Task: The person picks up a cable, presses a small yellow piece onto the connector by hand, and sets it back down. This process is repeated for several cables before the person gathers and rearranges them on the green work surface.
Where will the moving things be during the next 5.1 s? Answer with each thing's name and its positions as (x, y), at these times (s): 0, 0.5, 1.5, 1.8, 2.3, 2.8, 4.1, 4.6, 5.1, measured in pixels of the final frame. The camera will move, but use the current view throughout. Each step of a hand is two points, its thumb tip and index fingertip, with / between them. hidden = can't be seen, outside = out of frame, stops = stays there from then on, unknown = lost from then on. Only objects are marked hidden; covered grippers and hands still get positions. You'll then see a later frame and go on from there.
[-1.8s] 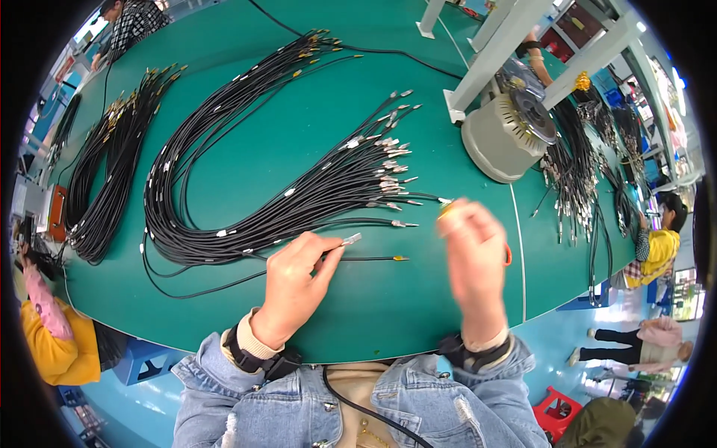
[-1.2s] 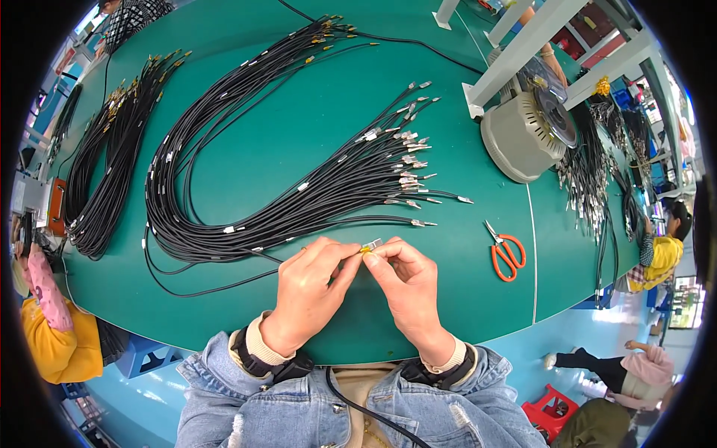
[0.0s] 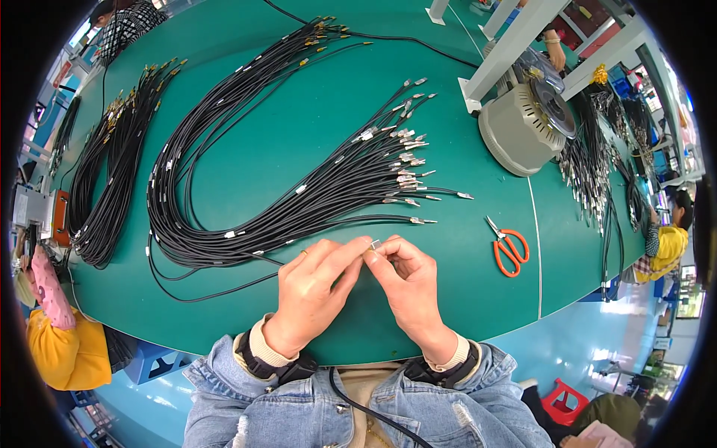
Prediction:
black cable with metal connector: (363, 250) (355, 246) (353, 254) (353, 255) (338, 274) (352, 272) (367, 289) hidden hidden
black cable with metal connector: (398, 217) (398, 217) (398, 217) (398, 217) (398, 217) (398, 217) (422, 239) (411, 255) (417, 270)
small yellow tape piece: (364, 249) (361, 249) (360, 250) (360, 252) (343, 275) (358, 272) (377, 290) hidden hidden
small yellow tape piece: hidden hidden hidden hidden hidden hidden (538, 122) (507, 192) (416, 276)
left hand: (355, 258)/(360, 241) (351, 255)/(355, 239) (347, 253)/(348, 256) (347, 256)/(346, 260) (337, 270)/(334, 297) (358, 274)/(360, 278) (401, 243)/(401, 233) (398, 260)/(399, 248) (399, 268)/(410, 253)
right hand: (367, 256)/(366, 260) (367, 261)/(362, 254) (362, 257)/(358, 259) (361, 261)/(361, 259) (347, 273)/(341, 258) (365, 270)/(357, 263) (544, 123)/(541, 126) (504, 203)/(504, 209) (415, 280)/(415, 281)

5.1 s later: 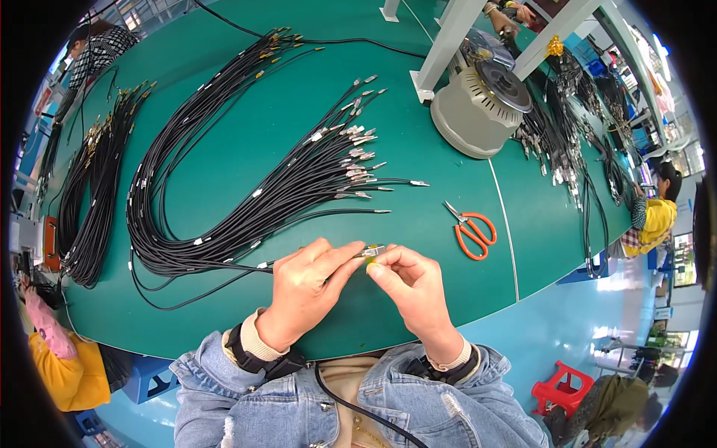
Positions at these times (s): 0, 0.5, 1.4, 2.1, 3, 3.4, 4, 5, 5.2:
black cable with metal connector: (358, 255) (361, 256) (364, 260) (364, 258) (350, 251) (352, 253) (352, 255) (357, 277) (365, 280)
small yellow tape piece: (371, 265) (370, 257) (369, 256) (367, 256) (353, 247) (357, 249) (357, 251) (365, 275) (372, 277)
left hand: (354, 259)/(360, 243) (356, 262)/(360, 246) (356, 263)/(355, 258) (351, 264)/(363, 242) (347, 258)/(344, 253) (346, 258)/(343, 249) (345, 257)/(347, 263) (362, 278)/(363, 282) (367, 282)/(366, 271)
right hand: (370, 269)/(370, 271) (370, 265)/(373, 270) (370, 263)/(371, 268) (371, 272)/(369, 268) (366, 267)/(364, 266) (366, 260)/(365, 258) (359, 261)/(357, 258) (371, 272)/(364, 267) (376, 276)/(370, 270)

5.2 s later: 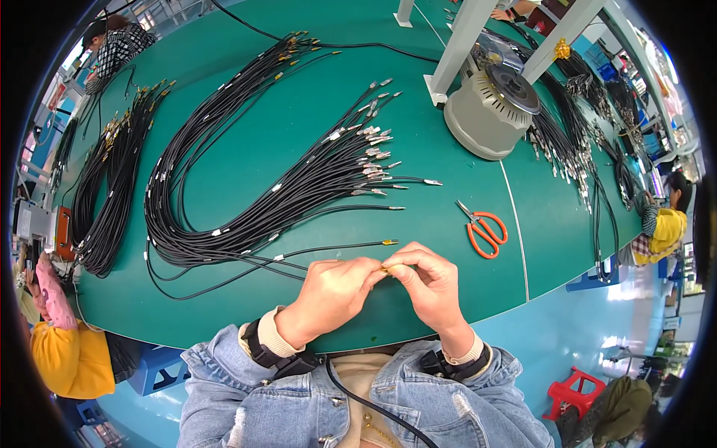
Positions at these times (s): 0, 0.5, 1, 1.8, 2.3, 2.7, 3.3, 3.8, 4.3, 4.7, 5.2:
black cable with metal connector: (380, 269) (382, 295) stops
black cable with metal connector: (379, 207) (373, 213) (391, 240) (399, 250) (400, 259) (399, 259) (405, 261) (402, 258) stops
small yellow tape piece: (385, 270) (384, 300) stops
small yellow tape piece: hidden hidden hidden (431, 261) (407, 266) (407, 257) stops
left hand: (381, 276)/(380, 265) (356, 220)/(357, 207) (384, 239)/(379, 234) (389, 255)/(394, 243) (389, 263)/(395, 252) (390, 264)/(394, 253) (388, 267)/(406, 252) (385, 265)/(404, 249) (385, 265)/(400, 249) (385, 266)/(399, 255) (386, 264)/(396, 256)
right hand: (390, 269)/(384, 264) (469, 208)/(464, 203) (498, 97)/(491, 101) (428, 264)/(429, 272) (407, 268)/(404, 277) (407, 265)/(403, 274) (408, 265)/(403, 274) (416, 272)/(402, 270) (406, 261)/(401, 262) (408, 268)/(405, 270) (404, 266)/(401, 269)

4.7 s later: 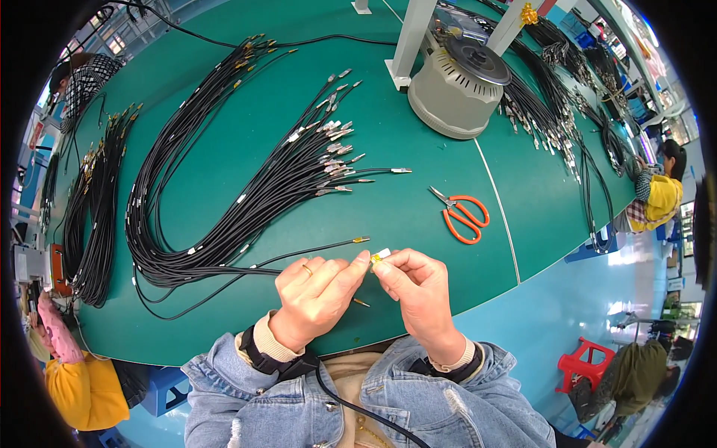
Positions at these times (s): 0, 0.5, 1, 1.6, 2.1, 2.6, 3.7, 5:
small yellow tape piece: (375, 259) (372, 257) (372, 258) (376, 259) (372, 254) (369, 254) (366, 253) (368, 273)
left hand: (356, 266)/(366, 254) (356, 264)/(362, 256) (356, 263)/(359, 260) (355, 266)/(365, 256) (353, 261)/(363, 246) (358, 259)/(352, 252) (355, 258)/(352, 263) (364, 279)/(357, 267)

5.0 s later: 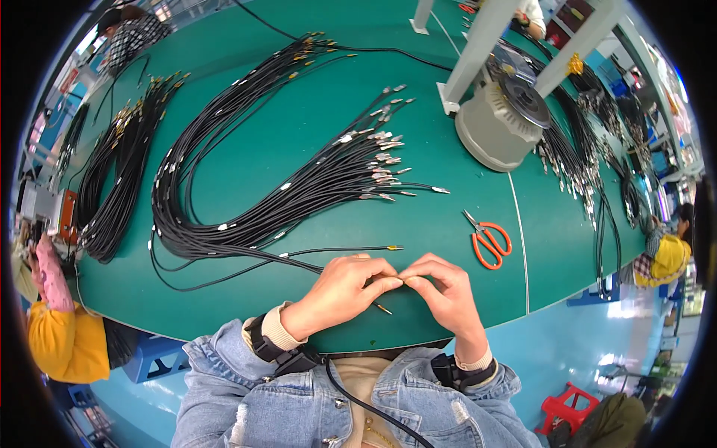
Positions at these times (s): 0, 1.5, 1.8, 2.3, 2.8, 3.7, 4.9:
black cable with metal connector: (394, 278) (362, 262) stops
black cable with metal connector: hidden (357, 201) (357, 218) (350, 221) (353, 226) (360, 234) (364, 246)
small yellow tape piece: (401, 279) (378, 265) (378, 265) (378, 265) (378, 265) (378, 265) hidden
small yellow tape piece: hidden hidden hidden hidden (503, 101) (399, 240) (369, 245)
left hand: (394, 284)/(389, 273) (296, 233)/(299, 204) (351, 223)/(356, 212) (347, 228)/(348, 228) (351, 231)/(351, 227) (354, 238)/(358, 229) (358, 250)/(360, 238)
right hand: (410, 283)/(406, 276) (370, 208)/(373, 197) (373, 221)/(374, 208) (506, 118)/(498, 121) (506, 99)/(500, 101) (405, 244)/(402, 240) (369, 251)/(370, 258)

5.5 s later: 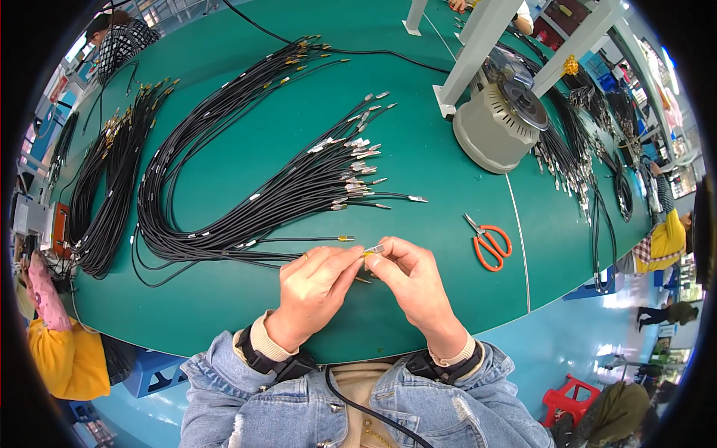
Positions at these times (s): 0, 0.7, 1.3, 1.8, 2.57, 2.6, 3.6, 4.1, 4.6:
black cable with metal connector: (362, 255) (359, 249) (354, 253) (352, 249) (352, 254) (352, 254) (348, 265) (363, 269) (377, 275)
small yellow tape piece: (367, 254) (364, 255) (362, 253) (359, 248) (360, 250) (360, 250) (354, 259) (369, 268) (383, 275)
left hand: (356, 261)/(358, 248) (350, 258)/(359, 240) (351, 255)/(347, 250) (349, 254)/(345, 251) (347, 253)/(346, 261) (348, 253)/(346, 262) (341, 255)/(344, 286) (366, 270)/(361, 273) (374, 278)/(371, 271)
right hand: (368, 261)/(369, 267) (383, 269)/(371, 269) (364, 262)/(362, 265) (367, 259)/(364, 260) (363, 260)/(361, 259) (363, 260)/(361, 259) (369, 252)/(363, 254) (376, 263)/(369, 263) (390, 275)/(386, 270)

